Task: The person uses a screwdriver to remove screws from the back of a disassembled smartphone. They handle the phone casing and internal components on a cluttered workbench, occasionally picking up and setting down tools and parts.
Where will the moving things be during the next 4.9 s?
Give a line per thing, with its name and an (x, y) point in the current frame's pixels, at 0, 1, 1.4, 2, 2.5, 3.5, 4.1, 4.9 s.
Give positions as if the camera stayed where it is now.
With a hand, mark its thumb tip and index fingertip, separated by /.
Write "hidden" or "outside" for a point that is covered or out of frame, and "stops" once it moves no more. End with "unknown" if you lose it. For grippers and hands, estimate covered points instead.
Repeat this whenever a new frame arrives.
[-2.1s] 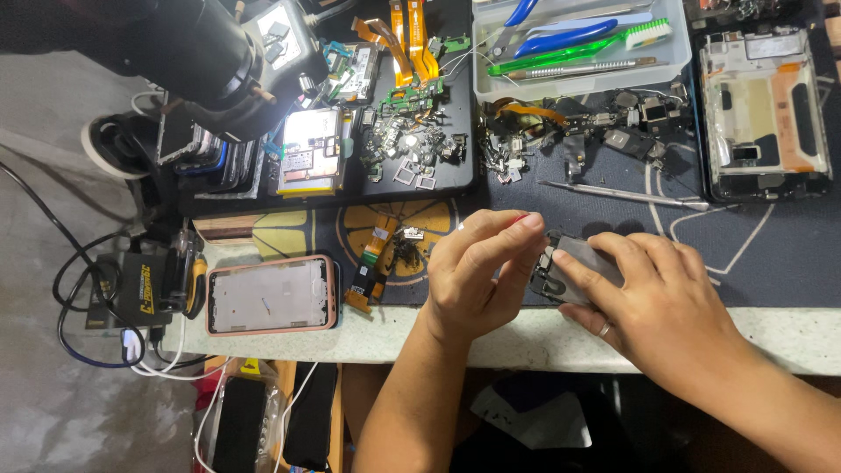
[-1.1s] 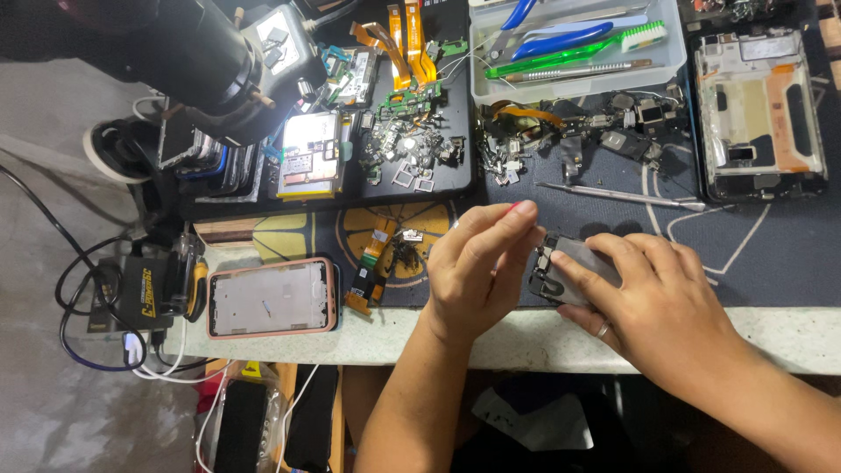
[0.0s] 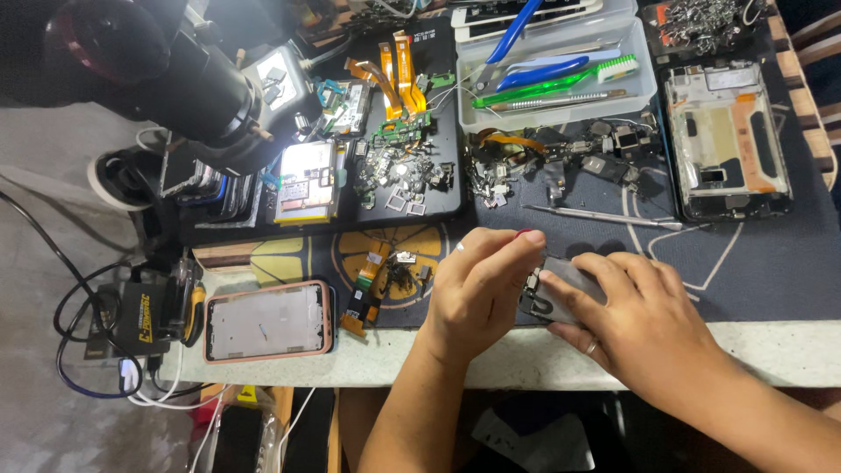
precision screwdriver with red cap: (528, 242) (540, 255) (542, 253) (538, 252) (521, 243) (530, 252) (509, 244) (537, 247)
left hand: (534, 255)/(535, 233) (548, 264)/(547, 235) (541, 262)/(547, 236) (539, 258)/(541, 233) (534, 252)/(521, 222) (534, 261)/(493, 220) (519, 252)/(483, 223) (544, 254)/(529, 231)
right hand: (558, 329)/(546, 276) (558, 329)/(548, 276) (557, 329)/(549, 276) (559, 330)/(547, 276) (559, 331)/(546, 277) (589, 294)/(590, 280) (593, 358)/(582, 280) (595, 363)/(577, 292)

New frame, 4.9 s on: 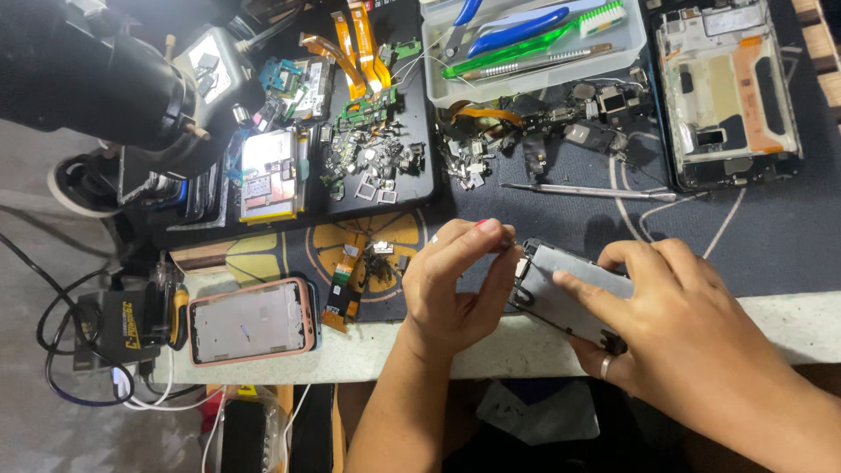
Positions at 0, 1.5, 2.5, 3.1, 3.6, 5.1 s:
precision screwdriver with red cap: (502, 239) (517, 239) (513, 249) (514, 244) (508, 246) (522, 244)
left hand: (514, 243)/(487, 224) (517, 250)/(510, 227) (523, 252)/(497, 234) (527, 255)/(507, 233) (522, 255)/(504, 237) (506, 259)/(517, 234)

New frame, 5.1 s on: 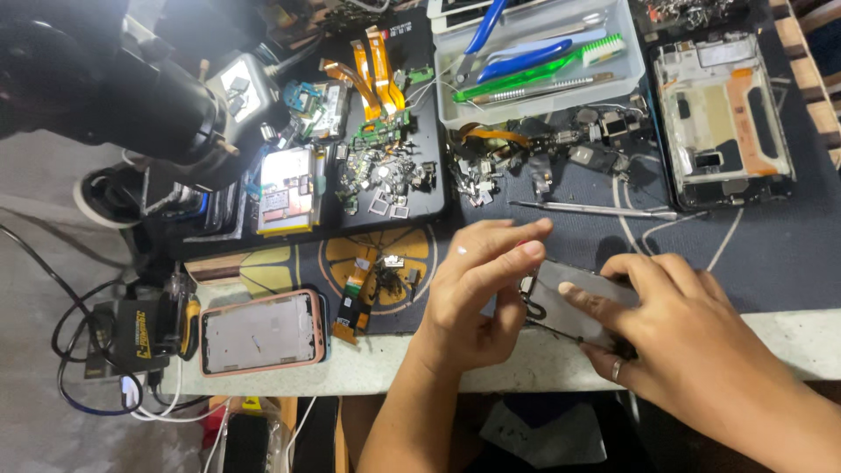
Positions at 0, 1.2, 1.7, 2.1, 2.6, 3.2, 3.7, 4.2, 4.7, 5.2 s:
precision screwdriver with red cap: (534, 258) (544, 271) (537, 265) (521, 263) (507, 257) (518, 256) (514, 258) (511, 256) (503, 259) (469, 252)
left hand: (517, 273)/(530, 248) (542, 280)/(541, 258) (539, 273)/(535, 248) (525, 267)/(510, 245) (512, 266)/(475, 229) (525, 260)/(511, 240) (522, 261)/(506, 243) (518, 260)/(496, 238) (514, 267)/(478, 234) (484, 257)/(437, 234)
right hand: (593, 365)/(565, 294) (555, 315)/(551, 269) (553, 314)/(550, 272) (550, 314)/(547, 272) (555, 302)/(556, 278) (558, 303)/(557, 284) (556, 306)/(554, 284) (558, 306)/(554, 284) (560, 293)/(559, 276) (609, 356)/(592, 270)

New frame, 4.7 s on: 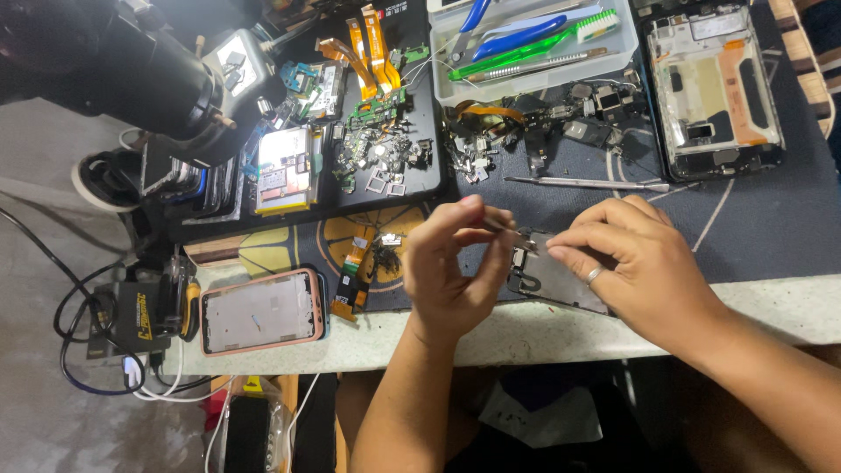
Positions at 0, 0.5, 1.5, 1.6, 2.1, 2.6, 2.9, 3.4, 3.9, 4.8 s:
precision screwdriver with red cap: (499, 226) (466, 218) (491, 255) (497, 253) (502, 252) (504, 254) (500, 245) (496, 231) (503, 238) (504, 225)
phone screen assembly with gray metal back: (568, 276) (578, 273) (628, 314) stops
left hand: (511, 235)/(475, 199) (481, 225)/(434, 199) (513, 259)/(481, 240) (519, 259)/(490, 238) (526, 256)/(499, 240) (526, 257)/(502, 242) (525, 252)/(495, 232) (517, 248)/(484, 207) (512, 253)/(495, 218) (507, 246)/(487, 206)
right hand: (556, 262)/(555, 246) (604, 324)/(588, 239) (670, 369)/(649, 303) (666, 369)/(645, 302) (659, 381)/(642, 310) stops

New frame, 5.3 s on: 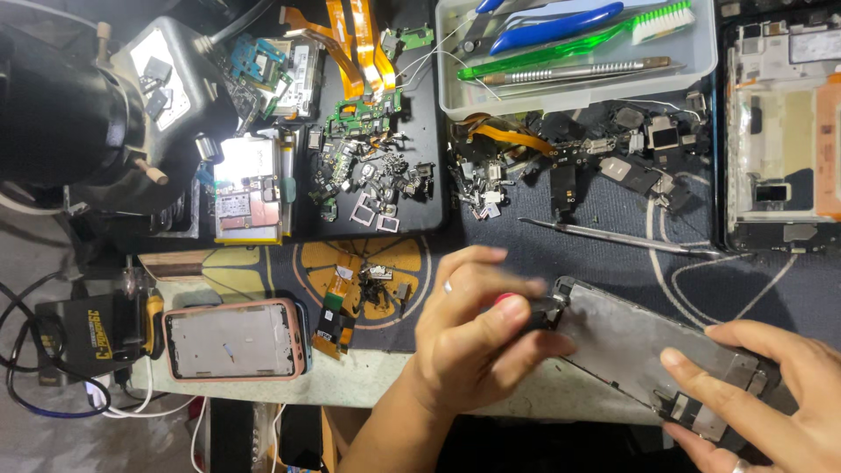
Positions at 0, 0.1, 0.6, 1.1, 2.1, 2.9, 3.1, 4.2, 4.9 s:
precision screwdriver with red cap: (531, 305) (537, 306) (535, 308) (535, 310) (530, 318) (512, 320) (506, 320) (480, 303) (504, 336)
phone screen assembly with gray metal back: (653, 355) (653, 356) (653, 355) (652, 355) (617, 332) (595, 331) (596, 337) (595, 330) (636, 354)
left hand: (547, 326)/(522, 304) (548, 321)/(527, 304) (545, 317)/(527, 304) (548, 317)/(532, 304) (544, 317)/(524, 321) (523, 313)/(491, 316) (523, 316)/(479, 316) (505, 304)/(443, 299) (521, 325)/(478, 337)
right hand: (680, 432)/(673, 357) (682, 433)/(673, 358) (682, 432)/(672, 358) (677, 434)/(669, 357) (651, 397)/(639, 328) (570, 374)/(567, 320) (572, 372)/(571, 322) (608, 384)/(600, 301) (642, 408)/(647, 340)

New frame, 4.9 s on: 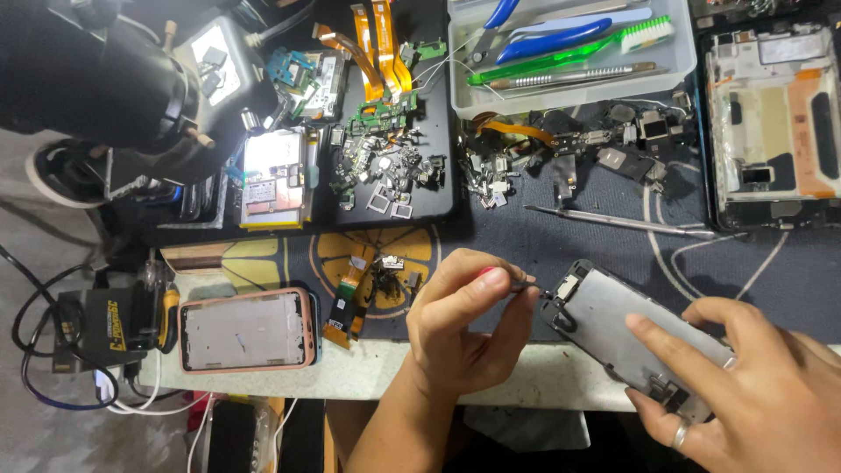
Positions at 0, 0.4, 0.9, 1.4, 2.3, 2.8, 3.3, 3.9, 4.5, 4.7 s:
precision screwdriver with red cap: (515, 282) (527, 283) (531, 285) (534, 283) (543, 282) (547, 280) (540, 278) (538, 288) (558, 301) (535, 306)
phone screen assembly with gray metal back: (633, 338) (636, 337) (637, 335) (635, 334) (637, 334) (639, 332) (634, 328) (631, 325) (621, 311) (616, 312)
left hand: (528, 282)/(495, 272) (540, 282)/(511, 271) (543, 281)/(517, 274) (543, 281)/(519, 271) (543, 287)/(528, 269) (563, 291)/(526, 268) (550, 288)/(525, 261) (546, 293)/(526, 269) (560, 302)/(547, 294) (557, 295)/(527, 286)
right hand: (643, 392)/(642, 321) (646, 397)/(639, 320) (647, 400)/(639, 320) (645, 399)/(640, 319) (650, 406)/(637, 320) (646, 400)/(641, 315) (645, 400)/(639, 313) (650, 399)/(638, 315) (632, 371)/(634, 294) (617, 370)/(625, 289)

